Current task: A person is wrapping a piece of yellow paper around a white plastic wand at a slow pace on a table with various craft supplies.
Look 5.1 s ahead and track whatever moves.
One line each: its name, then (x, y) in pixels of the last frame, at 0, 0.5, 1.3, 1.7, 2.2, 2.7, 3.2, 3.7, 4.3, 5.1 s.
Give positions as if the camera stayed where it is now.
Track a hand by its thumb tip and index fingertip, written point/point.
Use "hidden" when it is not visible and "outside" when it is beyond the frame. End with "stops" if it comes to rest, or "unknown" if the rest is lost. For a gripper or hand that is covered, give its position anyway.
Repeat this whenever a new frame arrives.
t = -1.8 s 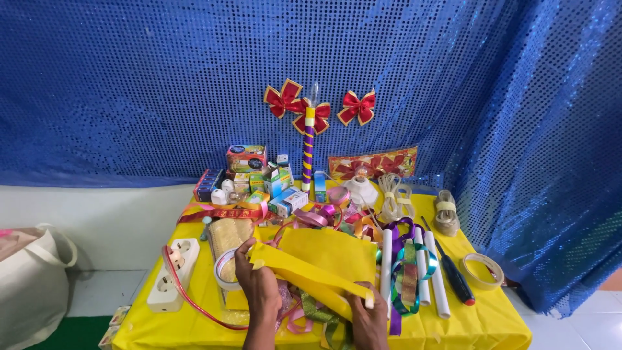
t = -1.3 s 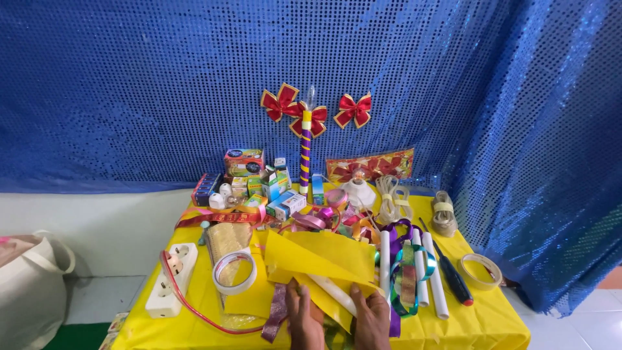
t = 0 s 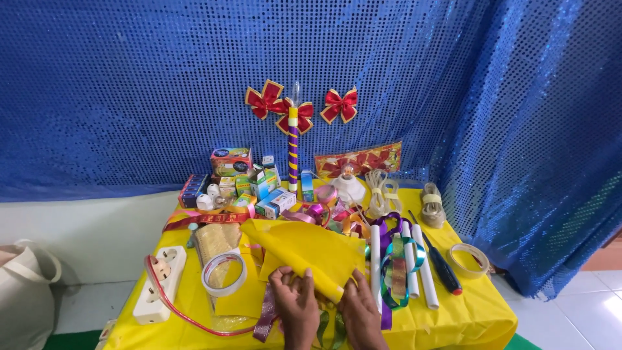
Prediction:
yellow wrapping paper sheet: (303, 255) (311, 256) (294, 264) (291, 265) (289, 269) (282, 265) (284, 273) (289, 273) (285, 275) (284, 274)
left hand: (309, 273)/(295, 270) (320, 276)/(299, 261) (332, 286)/(301, 264) (329, 286)/(297, 266) (328, 284)/(292, 263) (320, 278)/(284, 258) (323, 281)/(297, 260) (328, 289)/(312, 269) (323, 293)/(311, 280) (324, 292)/(307, 273)
right hand: (351, 285)/(351, 266) (331, 289)/(327, 277) (338, 290)/(337, 288) (334, 292)/(337, 292) (339, 290)/(340, 289) (333, 298)/(335, 281) (334, 308)/(332, 289) (332, 296)/(333, 288) (330, 297)/(337, 278) (332, 299)/(332, 285)

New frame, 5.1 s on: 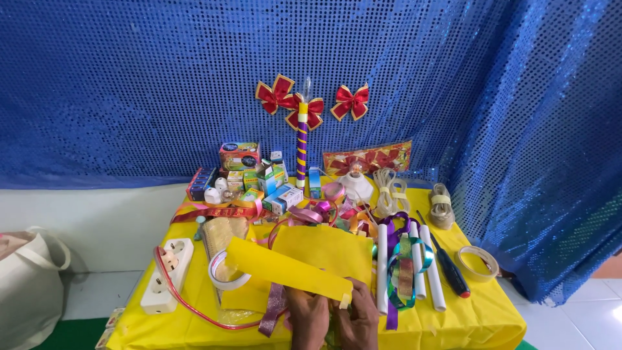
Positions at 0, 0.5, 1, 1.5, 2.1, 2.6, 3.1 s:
yellow wrapping paper sheet: (289, 270) (292, 274) (292, 271) (291, 269) (300, 253) (300, 249) (295, 248)
left hand: (328, 289)/(312, 269) (330, 291)/(316, 272) (325, 292)/(309, 273) (325, 291)/(309, 267) (318, 272)/(309, 261) (311, 266)/(307, 257) (301, 260)/(295, 246)

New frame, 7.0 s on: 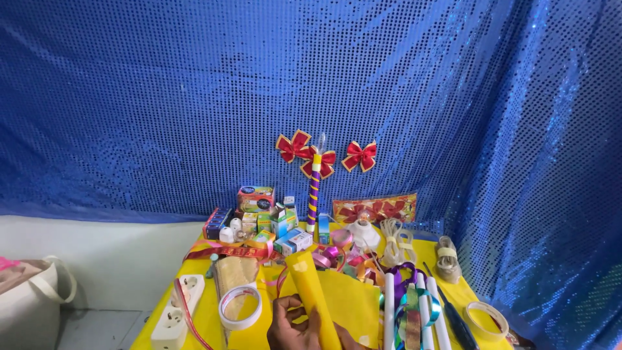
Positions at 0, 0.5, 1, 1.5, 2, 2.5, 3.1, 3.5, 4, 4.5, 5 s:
yellow wrapping paper sheet: (314, 299) (317, 304) (315, 301) (308, 305) (302, 304) (299, 301) (303, 308) (293, 310) (295, 309) (296, 318) (291, 322)
left hand: (318, 304)/(300, 307) (310, 307)/(309, 297) (309, 304)/(299, 295) (299, 302)/(279, 302) (299, 299)/(279, 292) (298, 298)/(277, 292) (287, 302)/(263, 292) (262, 311)/(266, 303) (265, 296)/(256, 287) (263, 289)/(271, 286) (251, 290)/(263, 287)

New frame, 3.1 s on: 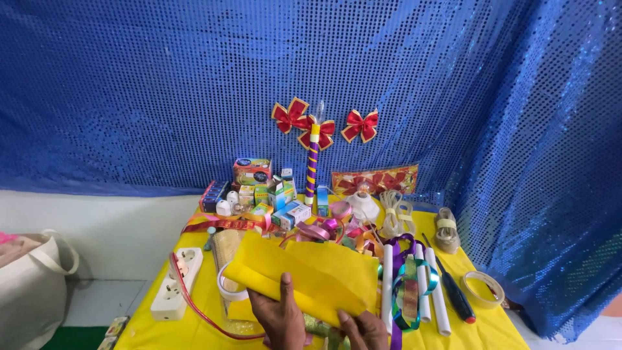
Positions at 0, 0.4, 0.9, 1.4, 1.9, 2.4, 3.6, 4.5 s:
yellow wrapping paper sheet: (301, 279) (291, 281) (293, 281) (294, 289) (289, 293) (306, 282) (302, 285) (296, 284)
left hand: (285, 274)/(260, 264) (259, 283)/(263, 275) (261, 269)/(253, 259) (259, 261)/(268, 258) (247, 262)/(259, 260) (300, 282)/(297, 264) (275, 251)/(293, 256) (282, 257)/(290, 264)
right hand: (341, 312)/(341, 327) (325, 323)/(328, 314) (322, 325)/(331, 315) (328, 320)/(329, 330) (328, 325)/(325, 309) (342, 314)/(325, 318) (376, 294)/(340, 296) (325, 327)/(327, 294)

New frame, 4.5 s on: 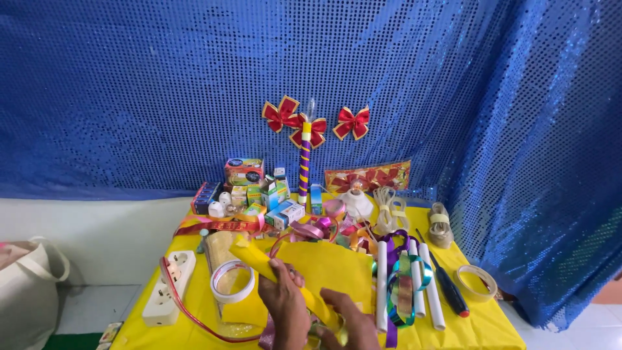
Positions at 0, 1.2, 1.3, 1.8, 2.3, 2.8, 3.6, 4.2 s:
yellow wrapping paper sheet: (289, 284) (309, 237) (295, 231) (330, 274) (329, 275) (296, 225) (320, 208) (323, 191)
left hand: (274, 257)/(283, 264) (297, 199)/(308, 214) (281, 193)/(294, 207) (353, 248)/(345, 247) (349, 248)/(344, 246) (300, 190)/(294, 197) (319, 176)/(318, 172) (314, 164)/(321, 163)
right hand: (319, 326)/(321, 293) (314, 258)/(311, 246) (337, 230)/(321, 222) (398, 196)/(371, 194) (399, 203)/(372, 202) (340, 218)/(330, 219) (320, 219)/(312, 217) (331, 201)/(313, 211)

